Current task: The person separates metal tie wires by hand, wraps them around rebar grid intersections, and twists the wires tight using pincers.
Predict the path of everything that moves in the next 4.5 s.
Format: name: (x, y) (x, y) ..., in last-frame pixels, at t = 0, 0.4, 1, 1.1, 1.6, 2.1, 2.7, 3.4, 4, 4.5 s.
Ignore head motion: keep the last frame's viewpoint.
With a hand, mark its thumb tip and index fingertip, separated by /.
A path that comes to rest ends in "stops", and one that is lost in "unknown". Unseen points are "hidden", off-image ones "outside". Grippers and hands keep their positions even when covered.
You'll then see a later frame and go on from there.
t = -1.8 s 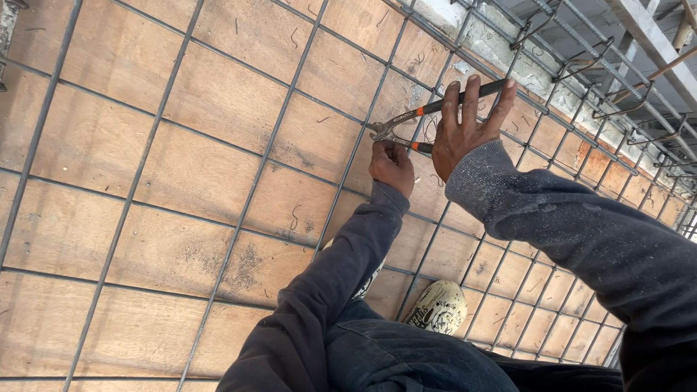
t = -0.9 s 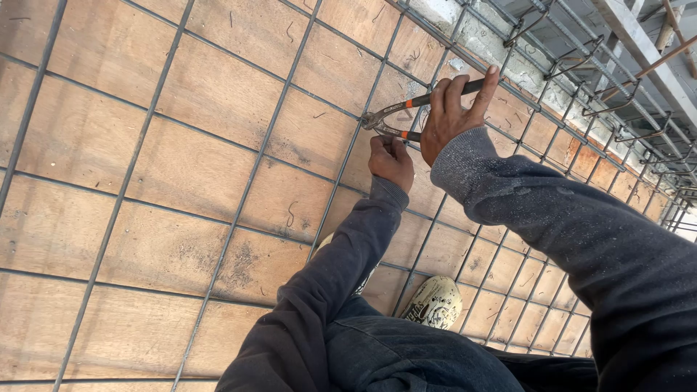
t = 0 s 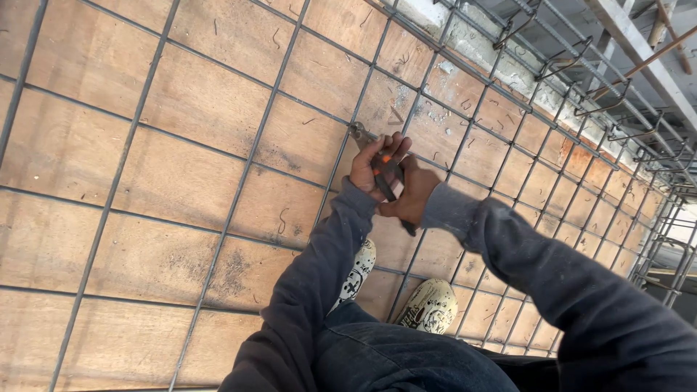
pincers with black and orange handles: (382, 164) (392, 148) (390, 141) (395, 145) (400, 144) (411, 151) (495, 219) (520, 315) (555, 327) (606, 345)
thin metal tie wire: (379, 132) (384, 122) (387, 114) (388, 115) (392, 119) (405, 123) (433, 211) (468, 155) (516, 230) (532, 253)
left hand: (384, 138)/(394, 138) (377, 120)/(401, 126) (373, 120)/(400, 115) (381, 124)/(401, 123) (371, 126)/(407, 128) (378, 125)/(390, 140) (452, 212)/(441, 217) (482, 147)/(473, 138) (518, 206)/(486, 184) (511, 240)/(505, 254)
right hand: (389, 201)/(407, 169) (443, 173)/(456, 160) (448, 157)/(458, 135) (440, 166)/(456, 142) (446, 174)/(456, 155) (431, 182)/(434, 166) (487, 247)/(492, 237) (486, 323)/(484, 321) (524, 251)/(547, 236) (573, 263)/(568, 258)

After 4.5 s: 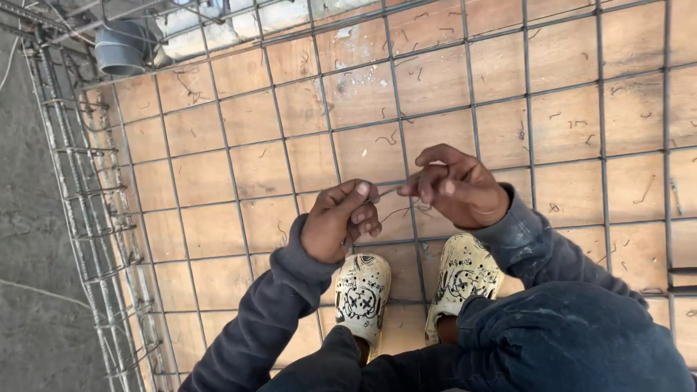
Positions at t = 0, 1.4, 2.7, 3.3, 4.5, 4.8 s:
thin metal tie wire: (390, 191) (414, 208) (462, 160) (449, 159) (413, 208) (414, 191)
left hand: (368, 187)/(381, 202) (394, 208)/(390, 208) (402, 207)/(393, 177) (402, 206)/(389, 178) (411, 188)/(409, 171) (416, 190)/(415, 173)
right hand: (448, 180)/(433, 178) (432, 224)/(427, 209) (466, 164)/(462, 165) (446, 160)/(449, 159) (417, 218)/(415, 205) (414, 210)/(419, 212)

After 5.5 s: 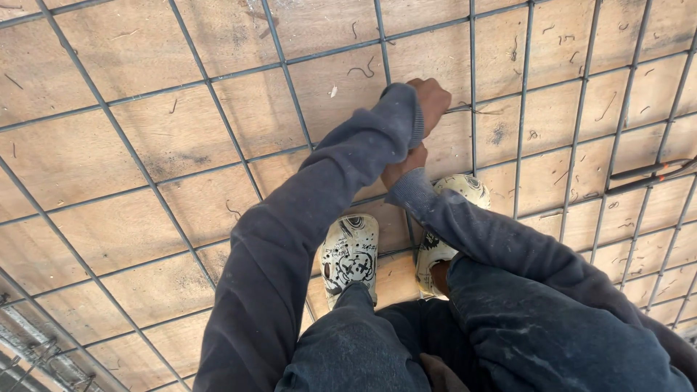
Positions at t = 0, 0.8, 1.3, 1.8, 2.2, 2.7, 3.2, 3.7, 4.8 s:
pincers with black and orange handles: (661, 172) (661, 172) (655, 172) (629, 132) (466, 135) (454, 142) (451, 135) (443, 142) (453, 136)
thin metal tie wire: (444, 110) (403, 137) (433, 174) (400, 160) (435, 163) (435, 164) (430, 165) (426, 162) (437, 104)
left hand: (423, 118)/(425, 112) (385, 139)/(387, 131) (444, 118)/(437, 113) (418, 166)/(407, 154) (436, 157)/(424, 145) (444, 157)/(430, 149) (442, 156)/(431, 149) (442, 159)/(430, 150) (492, 140)/(485, 115)
right hand: (385, 142)/(387, 149) (405, 170)/(396, 163) (628, 163)/(647, 187) (642, 181)/(633, 159) (506, 163)/(503, 154) (487, 179)/(499, 158) (489, 161)/(504, 150) (485, 161)/(497, 161) (516, 161)/(538, 143)

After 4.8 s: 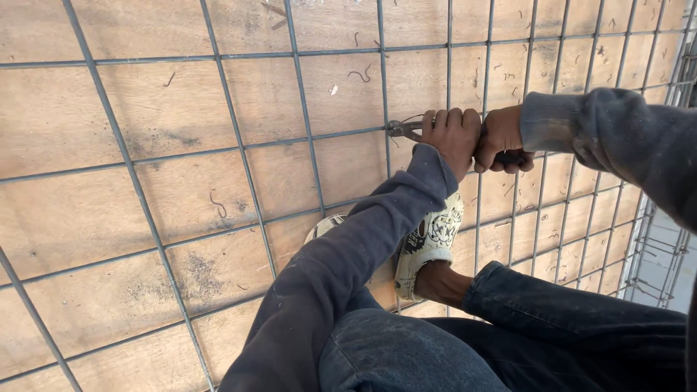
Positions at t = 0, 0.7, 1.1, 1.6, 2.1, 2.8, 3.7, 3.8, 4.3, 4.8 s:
pincers with black and orange handles: (441, 135) (441, 142) (435, 147) (429, 165) (432, 160) (466, 169) (544, 204) stops
thin metal tie wire: (416, 117) hidden hidden hidden (403, 148) (283, 161) (477, 192) (474, 196) (470, 177) (480, 147)
left hand: (469, 142)/(467, 118) (460, 143)/(458, 133) (458, 144)/(457, 129) (439, 179)/(465, 138) (405, 149)/(410, 146) (274, 125)/(283, 119) (448, 181)/(461, 186) (450, 178)/(461, 182) (460, 150)/(460, 157) (437, 146)/(431, 127)
right hand: (484, 165)/(499, 151) (479, 185)/(496, 183) (464, 180)/(476, 182) (471, 186)/(462, 204) (476, 208)/(466, 202) (482, 228)/(472, 214) (489, 203)/(486, 185) (486, 208)/(486, 191) (477, 186)/(466, 190) (486, 154)/(479, 153)

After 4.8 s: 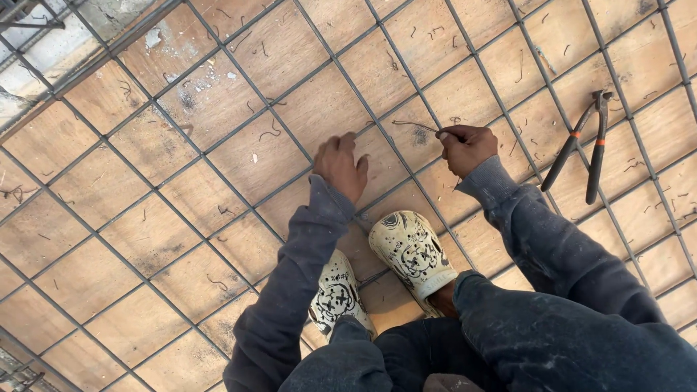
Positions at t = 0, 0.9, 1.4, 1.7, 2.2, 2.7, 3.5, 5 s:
thin metal tie wire: (433, 130) (412, 145) (410, 145) (394, 141) (384, 126) (377, 129) (373, 126) (395, 115)
left hand: (370, 159)/(357, 143) (353, 129)/(361, 108) (358, 131)/(358, 109) (365, 134)/(358, 112) (350, 123)/(351, 114) (368, 122)/(366, 115) (378, 128)/(354, 92) (376, 128)/(370, 120)
right hand: (441, 135)/(436, 135) (428, 144)/(420, 149) (423, 150)/(416, 152) (406, 139)/(401, 144) (400, 126)/(393, 133) (385, 136)/(380, 135) (371, 135)/(373, 144) (418, 125)/(420, 120)

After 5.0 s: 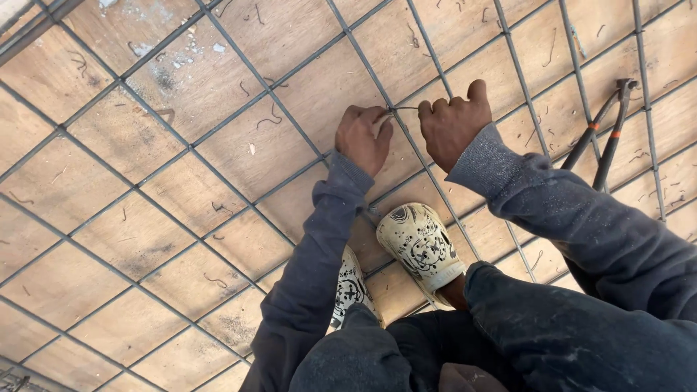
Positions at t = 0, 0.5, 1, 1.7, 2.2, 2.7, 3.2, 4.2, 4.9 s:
pincers with black and orange handles: (604, 131) (604, 131) (608, 141) (481, 109) (461, 124) (442, 122) (437, 118) (445, 124) (445, 115)
thin metal tie wire: (408, 108) (394, 126) (401, 141) (408, 133) (404, 139) (405, 130) (404, 129) hidden (410, 127)
left hand: (385, 121)/(379, 112) (387, 117)/(387, 107) (405, 140)/(410, 137) (410, 141)/(405, 121) (412, 146)/(402, 125) (420, 147)/(408, 127) (416, 151)/(407, 129) (470, 142)/(463, 110) (490, 114)/(475, 99)
right hand: (435, 121)/(437, 115) (398, 146)/(392, 135) (581, 167)/(613, 156) (516, 140)/(519, 131) (506, 145)/(515, 150) (465, 145)/(487, 148) (456, 141)/(481, 138) (509, 131)/(521, 120) (496, 152)/(522, 137)

